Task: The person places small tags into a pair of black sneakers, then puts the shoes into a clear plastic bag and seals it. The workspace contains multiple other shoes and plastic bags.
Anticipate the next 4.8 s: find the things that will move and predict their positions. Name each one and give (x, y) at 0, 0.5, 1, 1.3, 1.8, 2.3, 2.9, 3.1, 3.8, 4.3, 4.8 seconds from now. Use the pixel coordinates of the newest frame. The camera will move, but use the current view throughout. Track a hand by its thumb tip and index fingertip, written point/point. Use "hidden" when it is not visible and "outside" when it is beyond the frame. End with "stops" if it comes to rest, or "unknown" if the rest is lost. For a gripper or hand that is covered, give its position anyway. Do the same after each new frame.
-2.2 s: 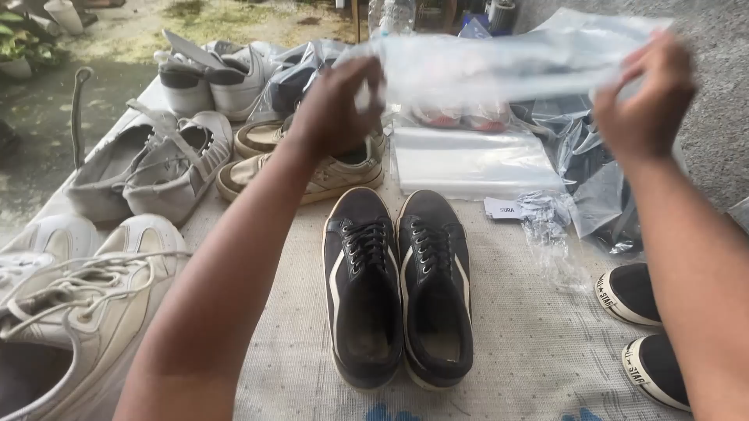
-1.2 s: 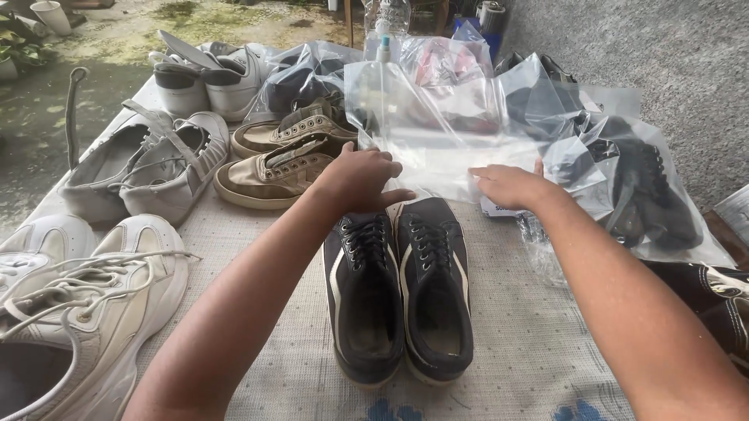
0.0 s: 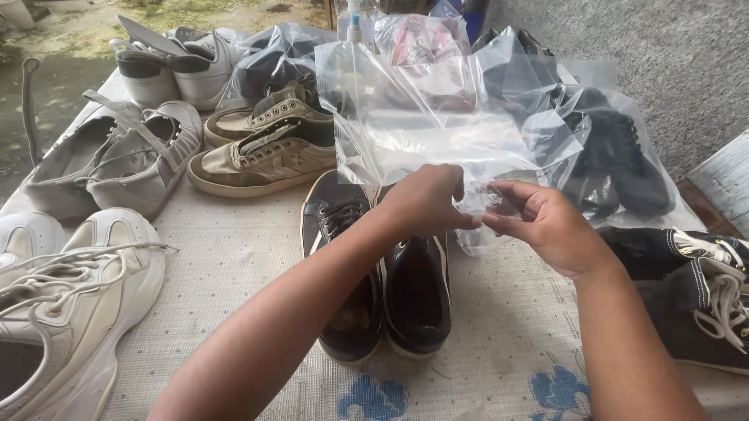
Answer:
small clear bag of sachets: (480, 220) (475, 230) (500, 208) (498, 203) (493, 207) (509, 206) (494, 290) stops
small white sachet tag: hidden hidden hidden hidden hidden hidden hidden (421, 204) (375, 217) (369, 224) (377, 224)
left hand: (473, 220)/(457, 198) (478, 193)/(479, 192) (481, 245)/(485, 180) (461, 220)/(470, 170) (456, 216)/(466, 190) (471, 216)/(483, 189) (450, 234)/(431, 242) (404, 209)/(407, 220) (369, 227)/(356, 196) (363, 218)/(366, 216) (378, 242)/(371, 230)
right hand: (486, 222)/(480, 188) (473, 227)/(462, 210) (497, 213)/(494, 187) (493, 210)/(490, 195) (492, 209)/(493, 206) (504, 199)/(504, 190) (576, 154)/(579, 153) (438, 206)/(439, 192) (379, 228)/(380, 198) (374, 229)/(375, 214) (387, 218)/(383, 214)

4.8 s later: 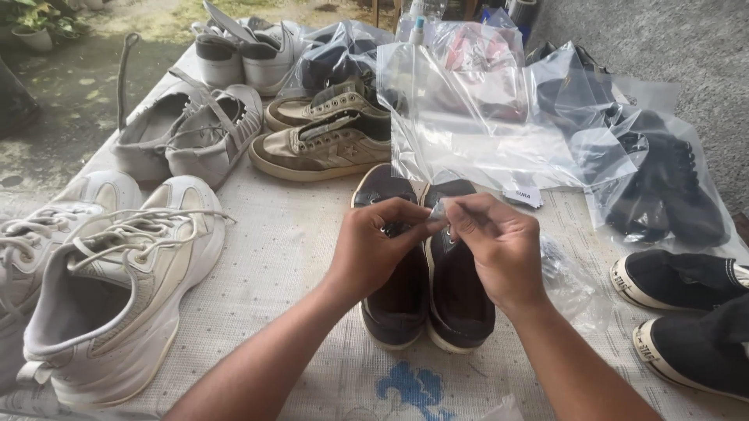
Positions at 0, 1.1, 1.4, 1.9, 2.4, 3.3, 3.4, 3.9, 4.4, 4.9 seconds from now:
small white sachet tag: (439, 210) (442, 210) (444, 215) (443, 208) (440, 214) (440, 209) (435, 212) (440, 210) (437, 211) (462, 253)
left hand: (439, 227)/(433, 215) (438, 227)/(433, 204) (443, 238)/(435, 212) (437, 229)/(413, 212) (439, 228)/(440, 208) (443, 232)/(423, 227) (437, 228)/(421, 201) (431, 221)/(431, 213) (432, 225)/(430, 210) (434, 236)/(430, 240)
right hand: (450, 206)/(445, 202) (455, 198)/(446, 212) (452, 194)/(445, 219) (437, 204)/(440, 222) (453, 206)/(440, 211) (450, 203)/(439, 218) (441, 209)/(431, 223) (457, 211)/(439, 236) (450, 207)/(445, 220) (459, 238)/(454, 250)

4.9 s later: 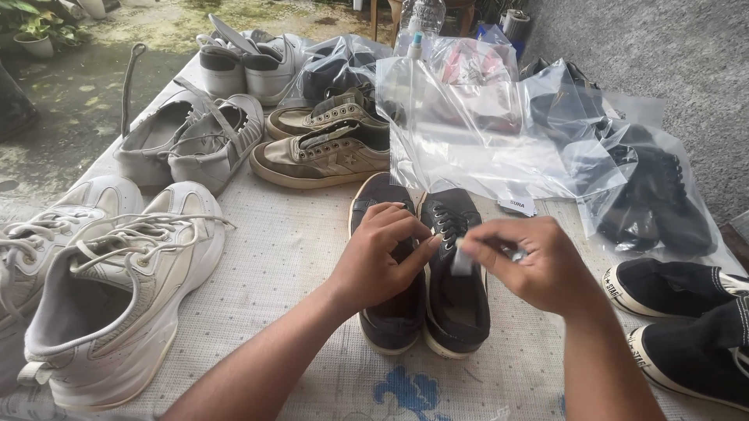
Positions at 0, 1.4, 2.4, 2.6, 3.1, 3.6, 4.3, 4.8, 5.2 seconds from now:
small clear bag of sachets: hidden (536, 252) (560, 240) (564, 235) (563, 242) (569, 240) (573, 250) stops
small white sachet tag: (462, 258) (449, 309) (449, 309) (449, 309) (449, 309) (449, 309) (449, 309) (449, 309) hidden
small white sachet tag: hidden hidden hidden hidden hidden hidden (586, 223) (426, 209) (424, 210)
left hand: (435, 242)/(431, 246) (440, 241)/(432, 244) (437, 238)/(430, 246) (428, 228)/(418, 249) (365, 192)/(401, 207) (364, 192)/(404, 211) (424, 227)/(418, 227) (417, 219)/(417, 208) (430, 225)/(421, 185)
right hand: (459, 243)/(454, 255) (529, 260)/(564, 261) (559, 248)/(582, 258) (576, 261)/(577, 260) (555, 245)/(577, 250) (590, 241)/(593, 254) (599, 219)/(603, 213) (439, 201)/(430, 210) (438, 202)/(443, 202)

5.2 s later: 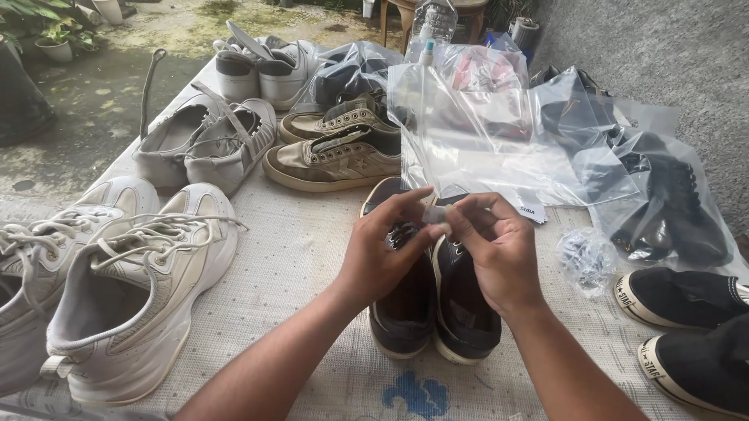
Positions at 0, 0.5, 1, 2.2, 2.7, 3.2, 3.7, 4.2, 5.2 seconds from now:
small white sachet tag: (435, 215) (426, 236) (438, 227) (440, 218) (450, 219) (446, 218) (436, 245) (463, 218) (452, 221)
left hand: (442, 230)/(433, 191) (432, 218)/(432, 214) (441, 237)/(440, 236) (433, 225)/(442, 222) (438, 228)/(444, 218) (436, 228)/(432, 212) (438, 229)/(429, 206) (443, 226)/(444, 224) (433, 224)/(432, 231)
right hand: (449, 208)/(454, 207) (401, 246)/(408, 259) (449, 218)/(439, 238) (449, 214)/(442, 211) (467, 206)/(456, 214) (445, 215)/(440, 233) (410, 260)/(415, 260) (445, 219)/(425, 244) (487, 200)/(469, 223)

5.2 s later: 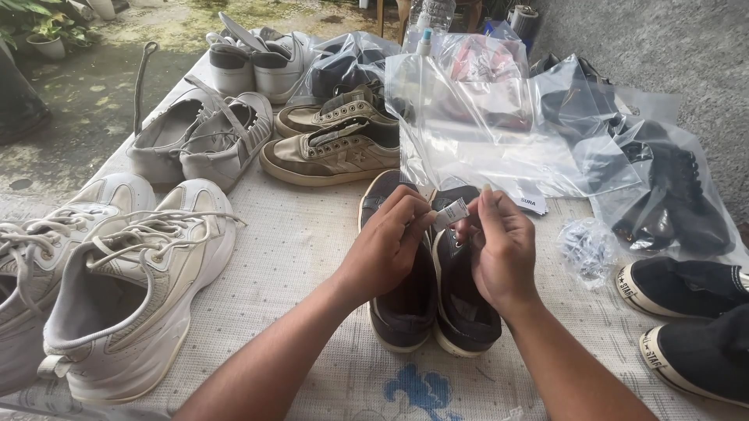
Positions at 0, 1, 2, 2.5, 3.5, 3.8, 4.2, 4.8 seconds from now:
small white sachet tag: (451, 213) (418, 245) (420, 305) hidden hidden hidden hidden hidden
black sneaker with white stripe (left foot): (399, 263) (399, 263) (399, 263) (400, 260) (417, 154) (402, 257) (402, 288) (397, 289)
black sneaker with white stripe (right foot): (465, 269) (465, 269) (465, 269) (465, 264) (503, 161) (472, 263) (469, 285) (464, 286)
left hand: (431, 216)/(430, 224) (420, 246)/(432, 244) (422, 296)/(400, 312) (443, 347)/(440, 331) (485, 111)/(477, 111) (450, 319)/(445, 326) (405, 257)/(409, 221) (431, 249)/(421, 272)
right hand: (486, 191)/(468, 215) (492, 190)/(454, 200) (482, 329)/(444, 270) (454, 370)/(449, 339) (511, 121)/(498, 108) (468, 314)/(474, 279) (511, 282)/(466, 245) (465, 270)/(447, 257)

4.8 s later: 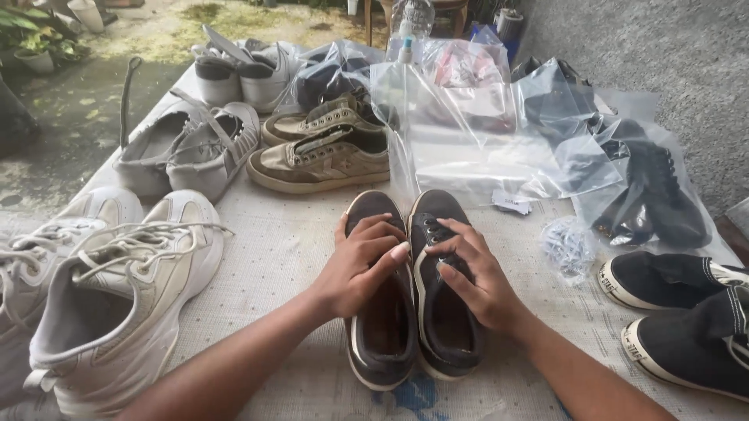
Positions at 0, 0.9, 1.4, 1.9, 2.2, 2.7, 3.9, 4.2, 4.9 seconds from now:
left hand: (407, 248)/(401, 271) (381, 218)/(399, 222) (391, 228)/(402, 225) (393, 240)/(402, 229) (384, 226)/(404, 227) (391, 209)/(391, 203) (402, 189)/(399, 172) (403, 181)/(386, 159) (395, 177)/(380, 158)
right hand: (442, 267)/(427, 255) (455, 241)/(425, 241) (450, 238)/(422, 236) (448, 242)/(421, 237) (447, 244)/(422, 238) (465, 244)/(426, 236) (451, 266)/(424, 239) (406, 276)/(426, 215) (367, 300)/(388, 204)

